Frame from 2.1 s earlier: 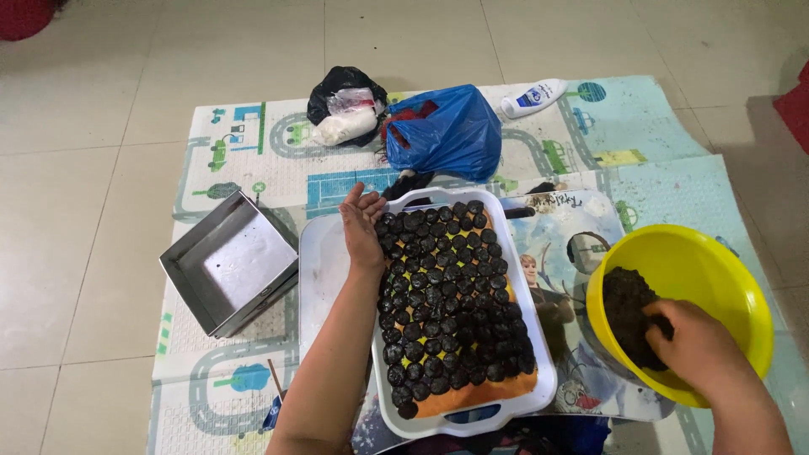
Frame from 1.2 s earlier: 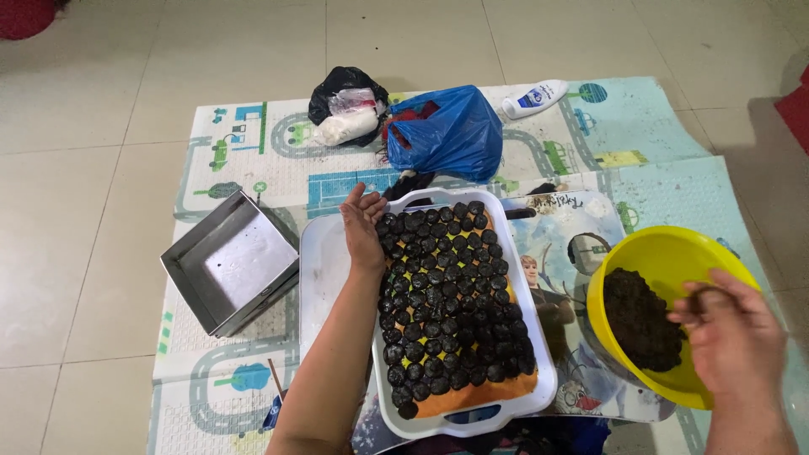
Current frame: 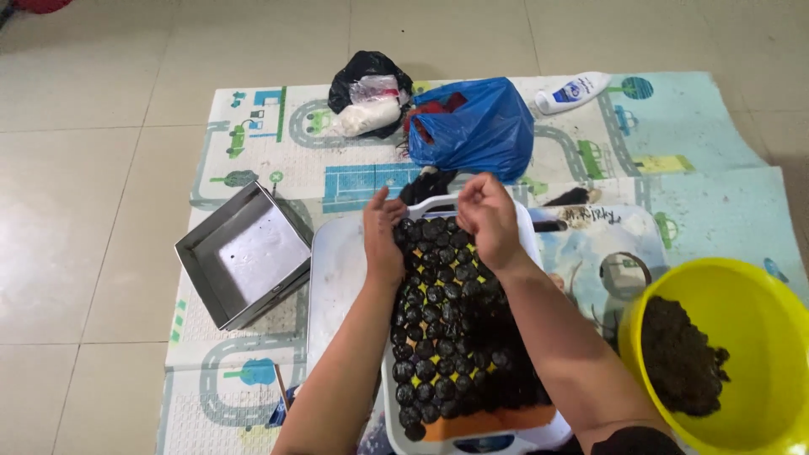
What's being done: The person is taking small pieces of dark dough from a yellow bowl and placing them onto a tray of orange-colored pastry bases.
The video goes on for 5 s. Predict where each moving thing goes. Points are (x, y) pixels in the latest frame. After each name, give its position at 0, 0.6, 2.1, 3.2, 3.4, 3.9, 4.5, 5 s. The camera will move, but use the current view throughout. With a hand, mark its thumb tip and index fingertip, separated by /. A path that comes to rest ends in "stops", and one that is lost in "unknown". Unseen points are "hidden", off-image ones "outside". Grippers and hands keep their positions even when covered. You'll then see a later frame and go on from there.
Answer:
small piece of dark dough: hidden (432, 205) hidden (423, 220) (424, 219) (427, 221) stops
left hand: (373, 213)/(378, 188) (429, 215)/(435, 193) (425, 214)/(429, 202) (418, 209)/(424, 212) (416, 205)/(429, 209) (430, 228)/(429, 226) (425, 211)/(423, 213) (436, 218)/(430, 216)
right hand: (462, 206)/(461, 199) (431, 206)/(430, 187) (415, 220)/(405, 198) (413, 231)/(406, 194) (419, 224)/(409, 203) (417, 222)/(405, 208) (410, 231)/(406, 202) (418, 222)/(414, 208)

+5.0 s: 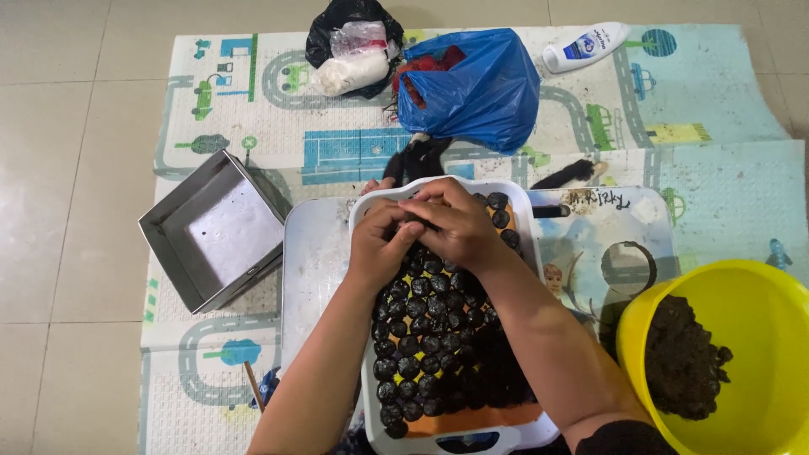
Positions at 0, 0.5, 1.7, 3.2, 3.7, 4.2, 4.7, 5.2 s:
small piece of dark dough: (420, 221) (425, 228) hidden (410, 228) (411, 221) (414, 213) (411, 208) (420, 205)
left hand: (425, 223)/(419, 218) (415, 221)/(414, 220) (415, 226)/(411, 231) (398, 209)/(409, 236) (395, 211)/(405, 235) (394, 209)/(407, 233) (418, 218)/(403, 187) (414, 218)/(411, 206)
right hand: (406, 220)/(401, 204) (402, 225)/(395, 205) (401, 225)/(392, 208) (403, 225)/(396, 207) (407, 220)/(403, 205) (416, 214)/(413, 201) (424, 206)/(417, 196) (420, 211)/(415, 187)

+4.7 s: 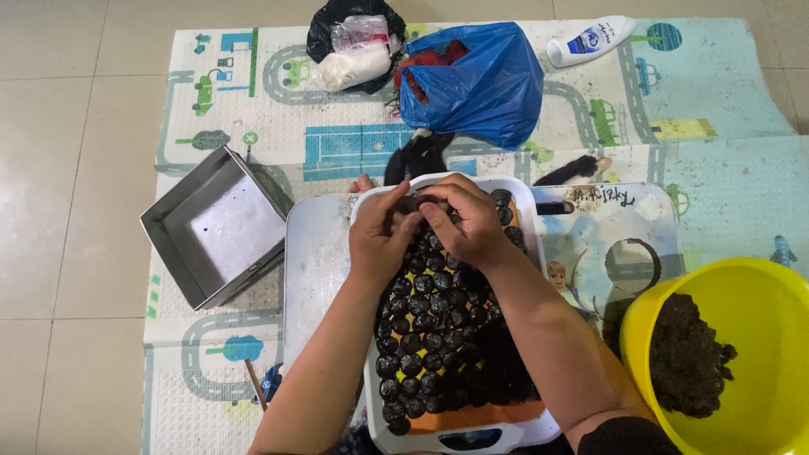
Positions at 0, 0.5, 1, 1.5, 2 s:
left hand: (418, 213)/(403, 181) (414, 213)/(411, 201) (406, 208)/(401, 184) (400, 207)/(411, 203) (395, 209)/(408, 218)
right hand: (424, 201)/(417, 192) (420, 206)/(415, 182) (417, 203)/(416, 191) (416, 209)/(411, 193) (415, 222)/(415, 207)

